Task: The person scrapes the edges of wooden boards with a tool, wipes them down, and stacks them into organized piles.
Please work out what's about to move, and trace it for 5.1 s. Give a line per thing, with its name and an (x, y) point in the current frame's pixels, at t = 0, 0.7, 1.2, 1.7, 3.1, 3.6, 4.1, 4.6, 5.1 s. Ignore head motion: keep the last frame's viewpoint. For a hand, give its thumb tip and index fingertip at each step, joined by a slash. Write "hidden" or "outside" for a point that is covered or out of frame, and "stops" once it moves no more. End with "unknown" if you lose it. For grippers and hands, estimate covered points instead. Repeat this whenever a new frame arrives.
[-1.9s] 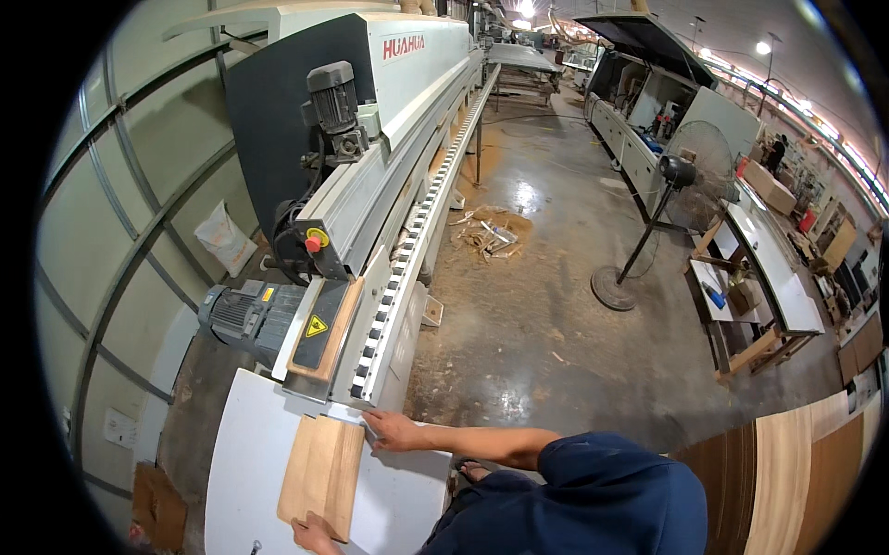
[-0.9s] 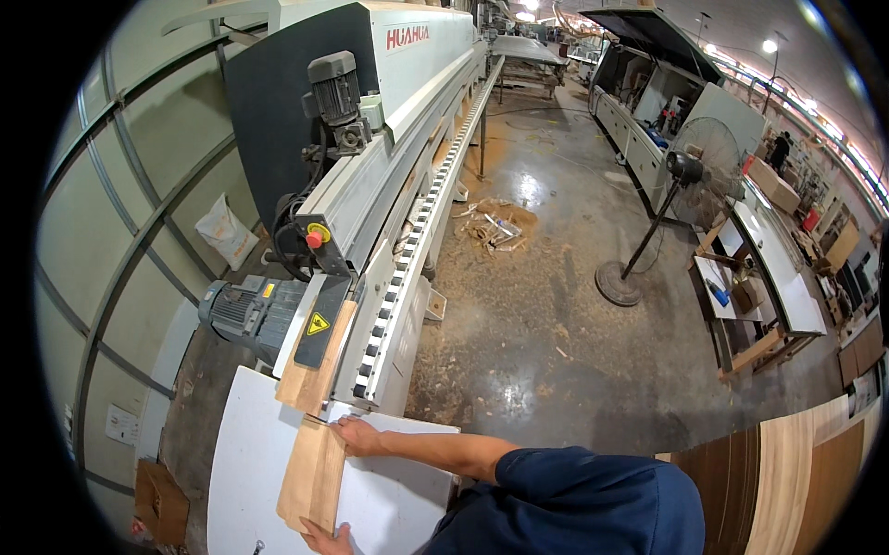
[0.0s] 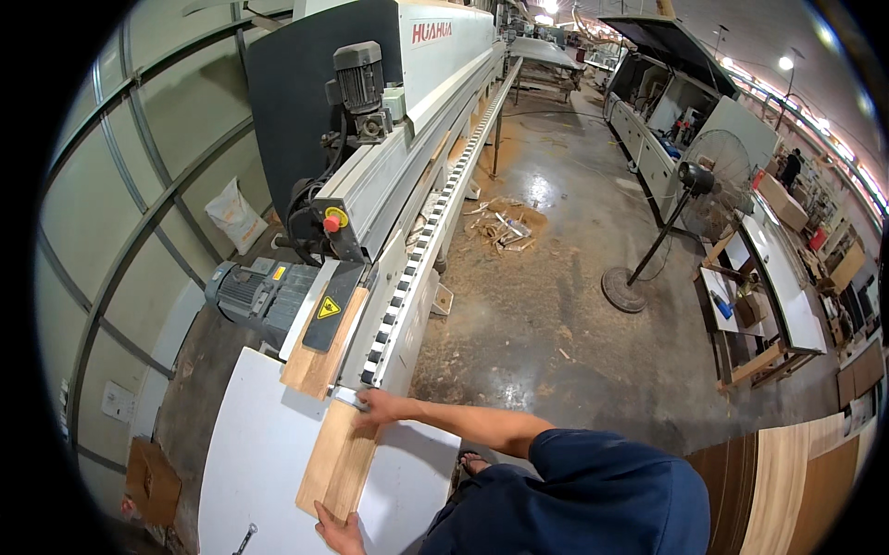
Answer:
stack of light wood boards: (339, 462) (335, 465) (349, 480) (346, 472) (350, 469) (365, 474) (368, 475) (390, 475) (588, 524)
light wood board: (320, 355) (327, 361) (321, 421) (330, 463) hidden hidden hidden hidden hidden
left hand: (357, 515)/(315, 506) (342, 486)/(322, 481) (335, 483)/(335, 480) (336, 521)/(337, 517) (328, 510)/(329, 513) (345, 529)/(330, 521) (350, 530)/(341, 520) (352, 525)/(339, 513) (501, 498)/(502, 485)
right hand: (359, 420)/(363, 408) (327, 390)/(329, 393) (339, 437)/(346, 442) (371, 410)/(375, 412) (385, 439)/(381, 421) (408, 444)/(391, 412) (416, 440)/(396, 413) (448, 451)/(435, 424) outside/(651, 531)

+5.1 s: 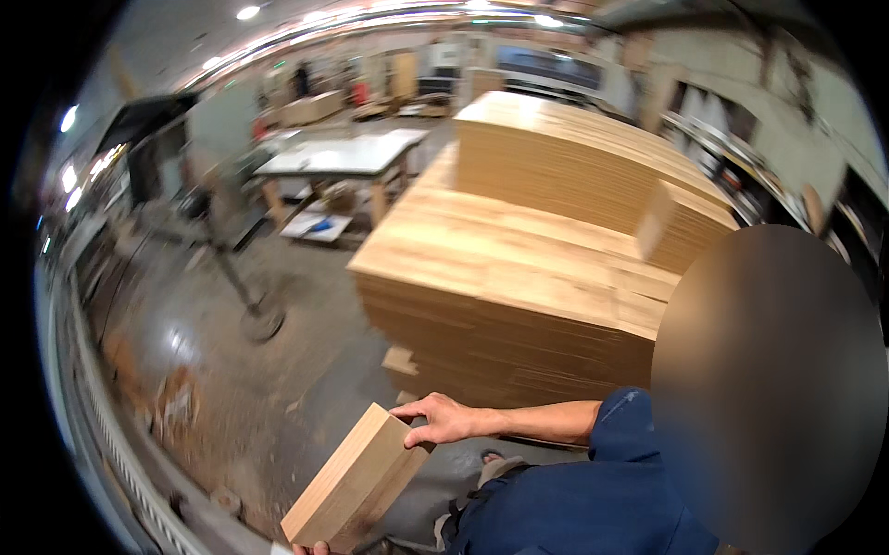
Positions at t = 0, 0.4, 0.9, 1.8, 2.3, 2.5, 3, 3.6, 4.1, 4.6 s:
stack of light wood boards: (356, 481) (579, 286) (588, 264) (580, 224) (588, 233) (594, 233) (600, 230) stops
left hand: (325, 544)/(316, 539) (473, 307)/(473, 294) (514, 245)/(512, 248) (527, 224)/(518, 213) (544, 241)/(537, 216) (551, 242)/(547, 216) (547, 241)/(542, 211) (540, 238)/(530, 211) (555, 267)/(547, 259) (475, 423)/(457, 420)
right hand: (412, 444)/(389, 415) (638, 295)/(629, 281) (637, 266)/(633, 276) (624, 244)/(625, 246) (646, 271)/(643, 268) (654, 275)/(651, 273) (642, 267)/(639, 262) (647, 276)/(643, 264) (594, 257)/(583, 247) (583, 247)/(572, 241)

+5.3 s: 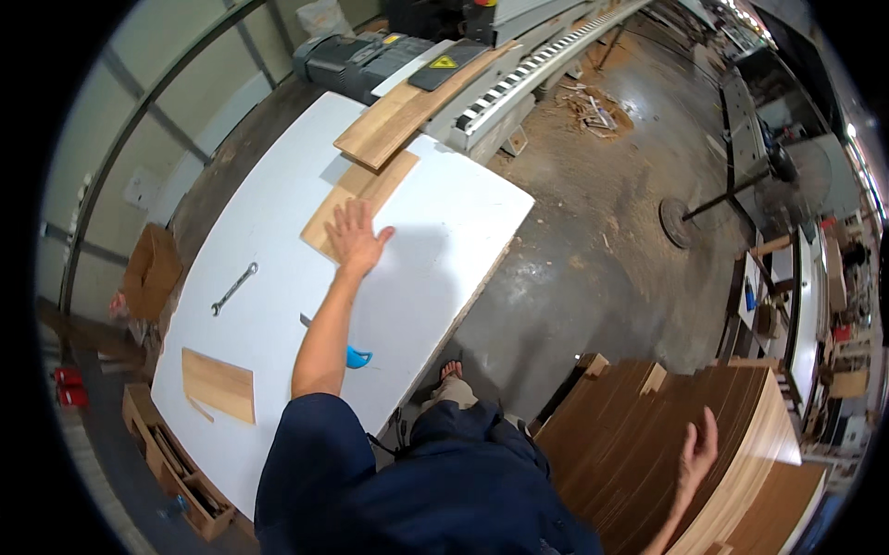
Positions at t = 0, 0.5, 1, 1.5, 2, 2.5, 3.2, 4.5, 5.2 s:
stack of light wood boards: (360, 203) (400, 211) (400, 211) (384, 217) (378, 222) (379, 221) (386, 233) (379, 226) (378, 234)
light wood board: (389, 125) (367, 149) (366, 193) (380, 214) (375, 219) (378, 218) hidden hidden hidden
light wood board: hidden (435, 69) (435, 69) (435, 69) (435, 69) (426, 78) (375, 202) (378, 218) (376, 231)
light wood board: hidden hidden hidden hidden hidden hidden hidden (430, 95) (407, 128)
left hand: (391, 230)/(363, 202) (343, 196)/(309, 196) (379, 230)/(346, 211) (392, 286)/(362, 265) (369, 289)/(346, 278) (399, 250)/(371, 240) (345, 277)/(335, 268) (350, 290)/(320, 294) (384, 232)/(363, 226)
right hand: (693, 429)/(707, 411) (589, 279)/(593, 261) (515, 207)/(511, 190) (447, 204)/(431, 175) (444, 204)/(430, 182) (407, 122)/(409, 132) (439, 177)/(439, 177) (439, 195)/(441, 196) (398, 169)/(399, 173)

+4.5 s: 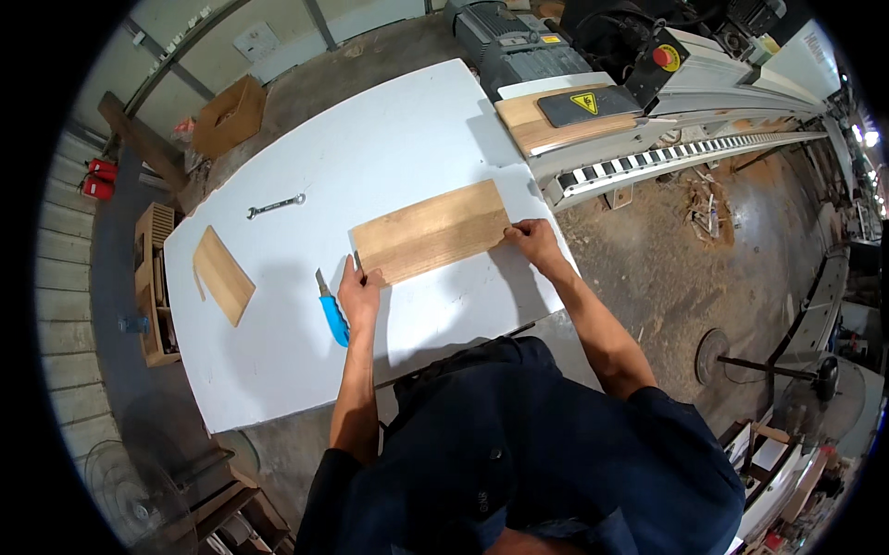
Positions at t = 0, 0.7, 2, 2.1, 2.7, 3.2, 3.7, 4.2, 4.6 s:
light wood board: (556, 125) (511, 151) (430, 231) (431, 230) (431, 232) hidden hidden hidden hidden
left hand: (375, 271)/(349, 257) (430, 246)/(416, 226) (390, 288)/(362, 252) (390, 288)/(362, 251) (391, 289)/(363, 251) (368, 266)/(356, 254) (364, 266)/(359, 256) (357, 245)/(339, 232) (477, 546)/(589, 374)
right hand: (507, 230)/(509, 230) (479, 189)/(478, 193) (510, 244)/(514, 231) (509, 244)/(513, 231) (506, 244)/(514, 234) (494, 223)/(502, 230) stops

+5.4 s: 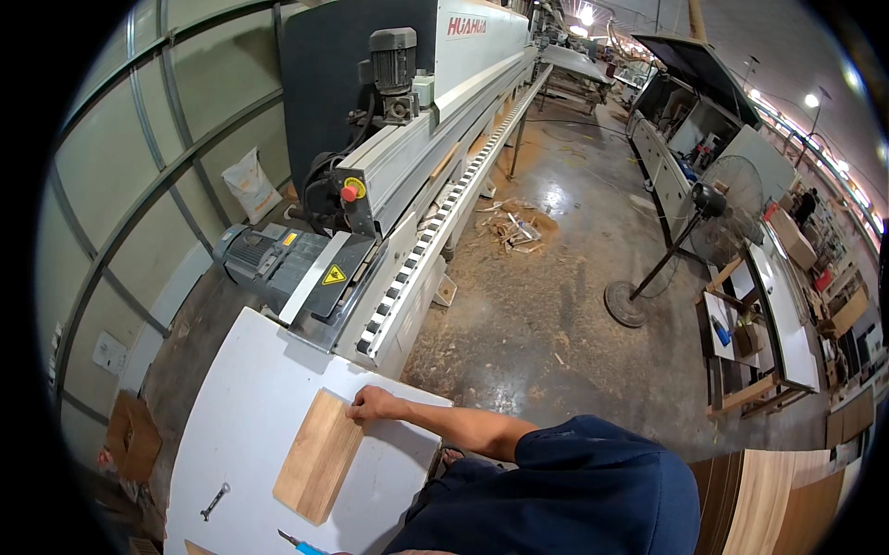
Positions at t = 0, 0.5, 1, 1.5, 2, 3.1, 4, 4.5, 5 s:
stack of light wood boards: (318, 455) (316, 452) (317, 448) (308, 448) (304, 465) (304, 465) (296, 474) (296, 476) (300, 467)
light wood board: hidden (407, 188) (407, 188) (407, 188) (407, 188) (278, 465) hidden hidden hidden
left hand: outside (332, 429)/(304, 409) (336, 455)/(300, 441) (316, 499)/(282, 496) (316, 515)/(287, 515) (305, 500)/(290, 486) (305, 498)/(296, 494) (319, 508)/(283, 500) (320, 513)/(294, 504)
right hand: (349, 414)/(359, 414) (349, 414)/(359, 417) (351, 415)/(361, 416) (353, 416)/(363, 414) (326, 361)/(335, 371) (356, 380)/(352, 379) (346, 418)/(345, 399) (365, 422)/(346, 380) (371, 421)/(347, 389)

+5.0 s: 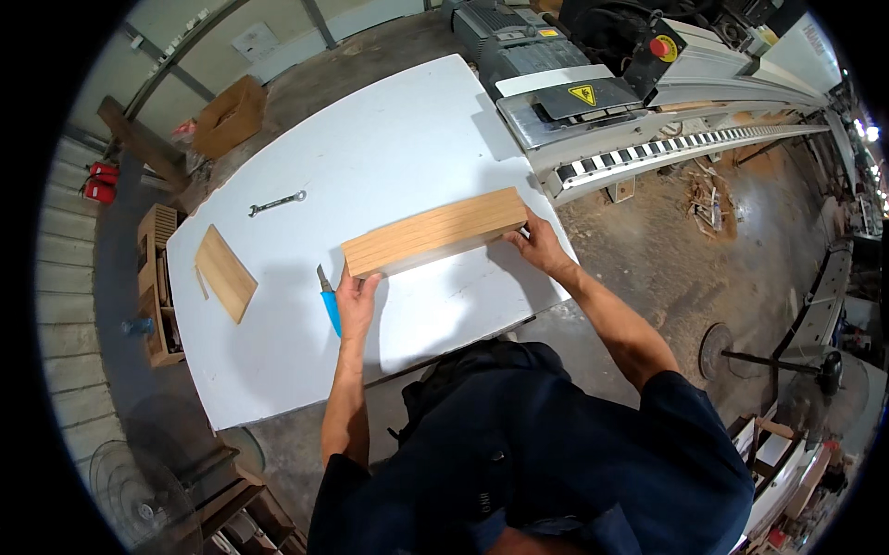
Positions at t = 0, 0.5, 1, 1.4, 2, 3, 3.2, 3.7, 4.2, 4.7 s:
stack of light wood boards: (435, 233) (464, 250) (541, 512) outside outside outside outside outside outside outside
left hand: (377, 277)/(360, 251) (370, 272)/(364, 249) (459, 319)/(469, 308) (531, 460)/(553, 448) outside outside outside outside outside outside
right hand: (506, 237)/(512, 193) (504, 249)/(515, 208) (554, 458)/(581, 445) outside outside outside outside outside outside outside

